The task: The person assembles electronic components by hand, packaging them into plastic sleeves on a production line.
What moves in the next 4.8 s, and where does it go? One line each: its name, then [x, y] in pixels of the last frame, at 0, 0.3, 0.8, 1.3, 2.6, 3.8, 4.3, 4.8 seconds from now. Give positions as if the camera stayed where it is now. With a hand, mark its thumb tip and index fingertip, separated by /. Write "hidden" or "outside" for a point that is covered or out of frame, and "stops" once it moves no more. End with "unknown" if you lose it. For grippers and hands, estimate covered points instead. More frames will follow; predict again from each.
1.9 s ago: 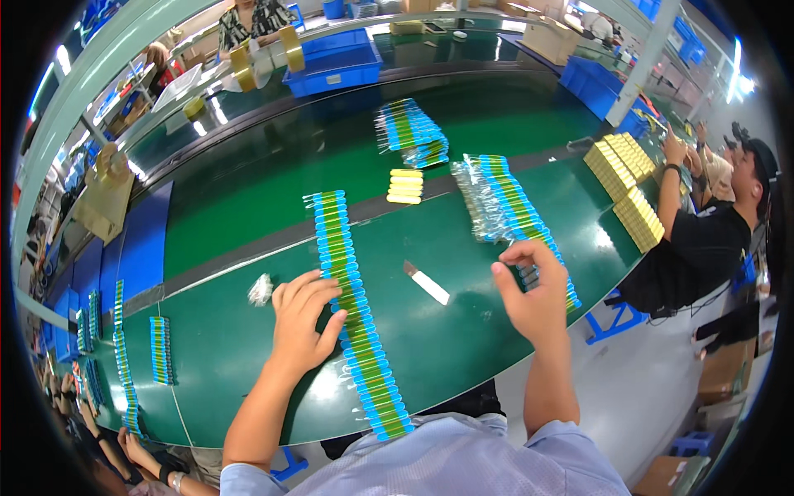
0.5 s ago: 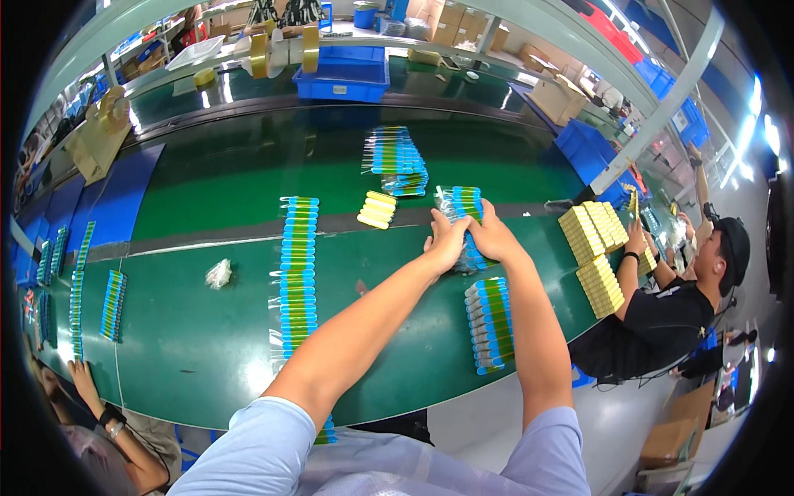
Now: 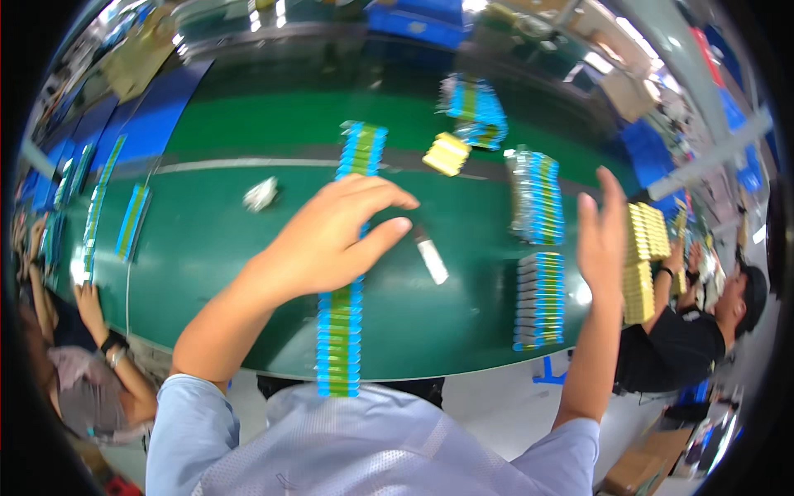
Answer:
white-handled knife: [429, 254] [429, 254] [428, 287] [381, 332] [417, 318] [468, 306] [442, 287] [406, 240]
long blue-green sleeve strip: [346, 260] [346, 260] [338, 260] [357, 262] [339, 222] [320, 200] [385, 248] [341, 250]
short blue-green sleeve strip: hidden hidden hidden hidden [337, 360] [409, 299] [432, 237] [432, 237]
left hand: [403, 233]/[412, 203] [329, 328]/[317, 280] [327, 331]/[316, 271] [339, 344]/[350, 301] [338, 355]/[338, 278] [257, 378]/[280, 239] [340, 395]/[338, 323] [320, 262]/[325, 196]
right hand: [585, 202]/[601, 177] [454, 297]/[465, 276] [440, 300]/[447, 292] [399, 336]/[397, 332] [445, 320]/[435, 313] [422, 307]/[455, 304] [386, 298]/[419, 290] [396, 272]/[408, 270]

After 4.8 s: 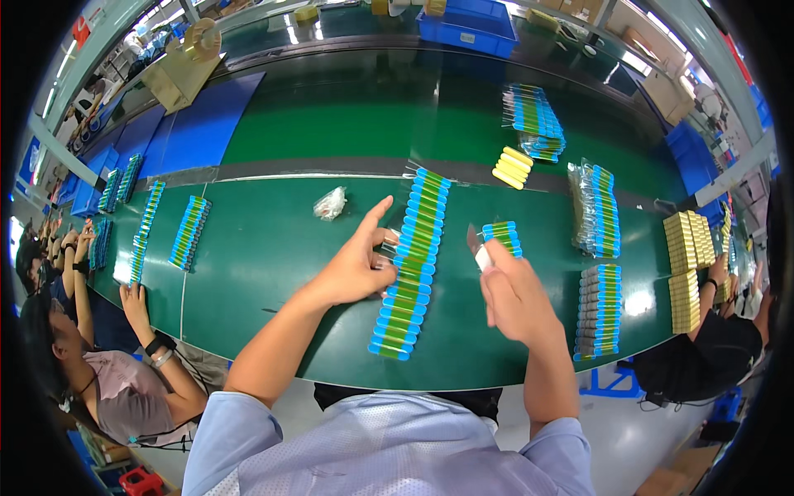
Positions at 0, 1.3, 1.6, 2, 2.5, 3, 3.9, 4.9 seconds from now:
white-handled knife: [480, 253] [438, 275] [430, 282] [486, 251] [513, 255] [566, 218] [534, 162] [530, 105]
long blue-green sleeve strip: [414, 263] [419, 254] [426, 262] [399, 199] [398, 182] [407, 203] [435, 268] [426, 280]
short blue-green sleeve strip: hidden hidden hidden [388, 329] [440, 292] [512, 270] [527, 248] [527, 248]
loose stack of sleeve strips: [535, 122] [535, 122] [535, 122] [535, 122] [535, 122] [535, 122] [535, 122] [507, 116]
left hand: [392, 274]/[395, 210] [397, 288]/[405, 237] [403, 295]/[413, 246] [398, 296]/[401, 223] [392, 307]/[369, 197] [409, 315]/[391, 212] [420, 338]/[416, 298] [425, 318]/[431, 283]
right hand: [469, 284]/[480, 282] [454, 283]/[452, 274] [443, 290]/[439, 280] [499, 255]/[484, 256] [460, 273]/[492, 257] [533, 238]/[555, 229] [514, 195]/[534, 175] [520, 130]/[536, 113]

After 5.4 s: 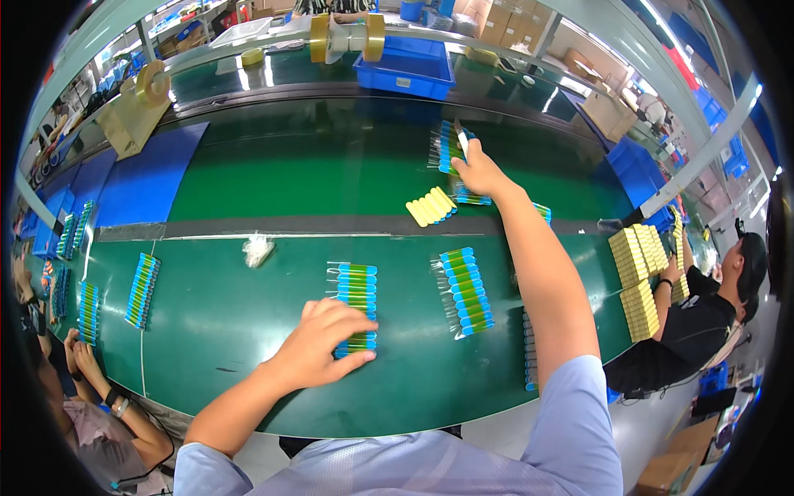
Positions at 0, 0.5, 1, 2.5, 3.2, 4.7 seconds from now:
white-handled knife: [463, 141] [471, 138] [489, 134] [450, 152] [455, 148] [485, 142]
long blue-green sleeve strip: [356, 310] [375, 300] stops
yellow-backed sleeve strip: [431, 207] [431, 207] [431, 207] [452, 225] [417, 240] [417, 240]
loose stack of sleeve strips: [455, 161] [460, 166] [468, 167] [451, 171] [457, 172] [468, 172]
left hand: [372, 356]/[375, 325] [438, 139]/[435, 146] [471, 149]/[437, 134] [439, 219]/[426, 220] [437, 134]/[432, 150] [460, 142]/[416, 137]
right hand: [453, 162]/[468, 153] [459, 167]/[478, 148] [472, 155]/[485, 148] [433, 168]/[467, 148] [439, 156]/[469, 146] [477, 160]/[492, 154]

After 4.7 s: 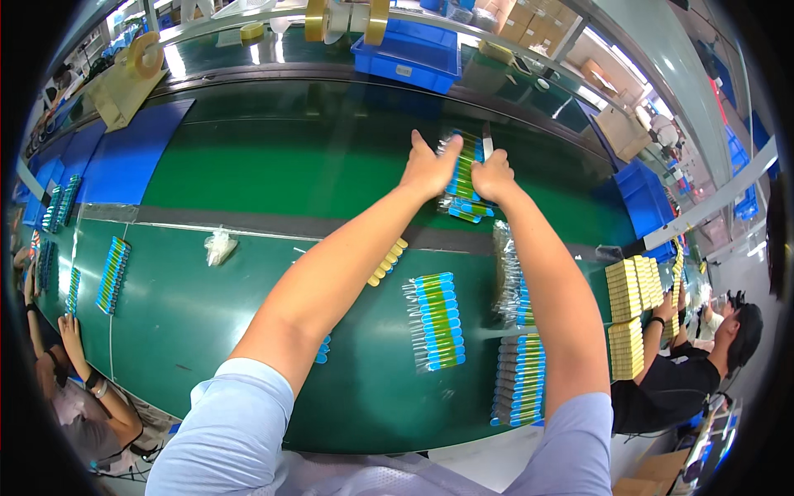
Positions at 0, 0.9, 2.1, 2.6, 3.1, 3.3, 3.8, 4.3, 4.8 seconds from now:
white-handled knife: [488, 145] [372, 238] [379, 308] [420, 286] [404, 279] [405, 281] [388, 282] [401, 273] [546, 315]
long blue-green sleeve strip: [323, 350] [316, 375] [321, 315] [333, 360] [336, 378] [335, 380] [334, 385] [327, 390] [332, 357]
yellow-backed sleeve strip: [388, 262] hidden [302, 345] [359, 306] [359, 284] [362, 283] [349, 282] [349, 299] hidden
left hand: [458, 142]/[410, 131] [340, 375]/[345, 337] [295, 331]/[311, 319] [323, 367]/[330, 338] [327, 383]/[337, 349] unknown
right hand: [475, 164]/[494, 159] [386, 255]/[396, 242] [329, 324]/[356, 324] [369, 301]/[391, 291] [367, 284]/[382, 276] [372, 282]/[386, 279] [362, 280]/[375, 280] [356, 277]/[382, 263] [458, 292]/[502, 287]

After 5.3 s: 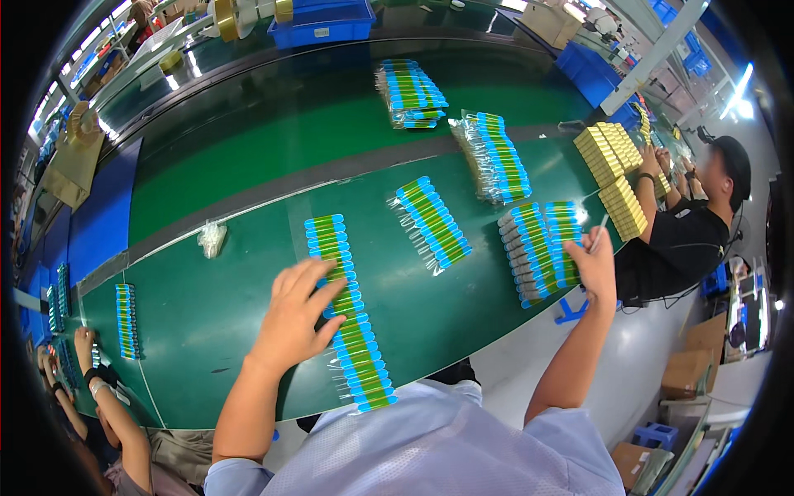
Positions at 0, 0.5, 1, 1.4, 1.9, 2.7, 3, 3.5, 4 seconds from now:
white-handled knife: [598, 233] [381, 176] [347, 157] [344, 174] [351, 159] [338, 168] [351, 149] [325, 114] [360, 165]
long blue-green sleeve strip: [347, 314] [347, 322] [347, 311] [346, 312] [347, 311] [343, 302] [342, 291] [343, 277] [332, 284]
short blue-green sleeve strip: [564, 242] [340, 221] [323, 191] [306, 181] [312, 176] [309, 179] [315, 179] hidden hidden
left hand: [344, 321]/[343, 286] [342, 285]/[336, 251] [344, 284]/[335, 250] [342, 281]/[333, 248] [343, 282]/[332, 250] [340, 285]/[332, 252] [340, 285]/[331, 252] [341, 282]/[333, 249] [321, 290]/[311, 262]
right hand: [569, 242]/[586, 237] [347, 215]/[363, 188] [319, 184]/[338, 163] [312, 192]/[332, 181] [317, 177]/[336, 166] [318, 184]/[329, 169] [314, 180]/[336, 163] [316, 140]/[338, 126] [380, 155]/[352, 191]

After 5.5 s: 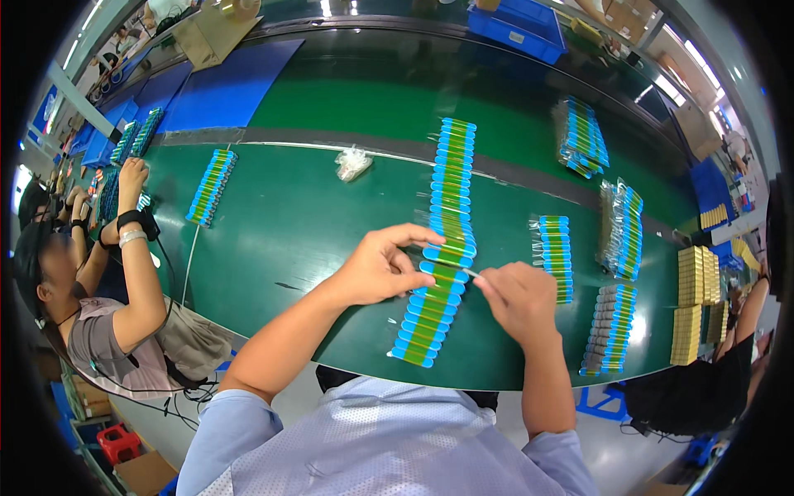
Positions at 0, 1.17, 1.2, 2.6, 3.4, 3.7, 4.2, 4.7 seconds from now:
white-handled knife: [469, 273] [617, 255] [625, 254] [521, 250] [482, 277] [540, 261] [588, 272] [583, 214]
long blue-green sleeve strip: [448, 246] [442, 183] [445, 182] [436, 251] [456, 223] [447, 204] stops
short blue-green sleeve strip: hidden [549, 274] [559, 272] [563, 242] [563, 242] [563, 242] [563, 242] hidden
short blue-green sleeve strip: hidden hidden hidden hidden [423, 331] [426, 331] [517, 272] [556, 257]
left hand: [431, 281]/[440, 241] [439, 307]/[427, 216] [441, 307]/[430, 216] [420, 271]/[431, 223] [427, 306]/[444, 239] [432, 303]/[434, 214] [425, 316]/[421, 209] [436, 301]/[425, 206]
right hand: [480, 281]/[490, 279] [555, 265]/[588, 254] [566, 261]/[593, 252] [512, 267]/[520, 267] [506, 290]/[494, 275] [544, 263]/[536, 267] [542, 268]/[566, 265] [578, 233]/[589, 226]

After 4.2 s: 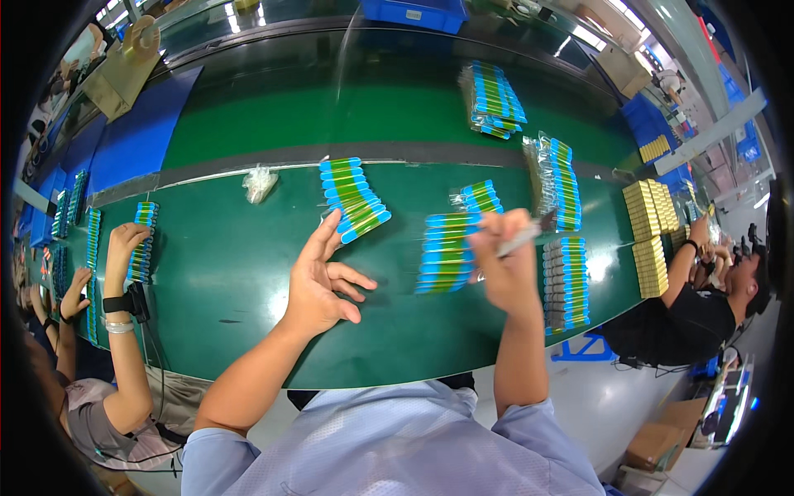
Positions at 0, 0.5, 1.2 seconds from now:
white-handled knife: [525, 236] [510, 177] [498, 212]
long blue-green sleeve strip: [352, 198] [353, 198] [372, 212]
short blue-green sleeve strip: [448, 253] [490, 226] [479, 208]
left hand: [357, 322]/[336, 212] [365, 305]/[340, 208] [379, 340]/[357, 231]
right hand: [473, 243]/[499, 235] [508, 197]/[519, 187] [460, 224]/[497, 204]

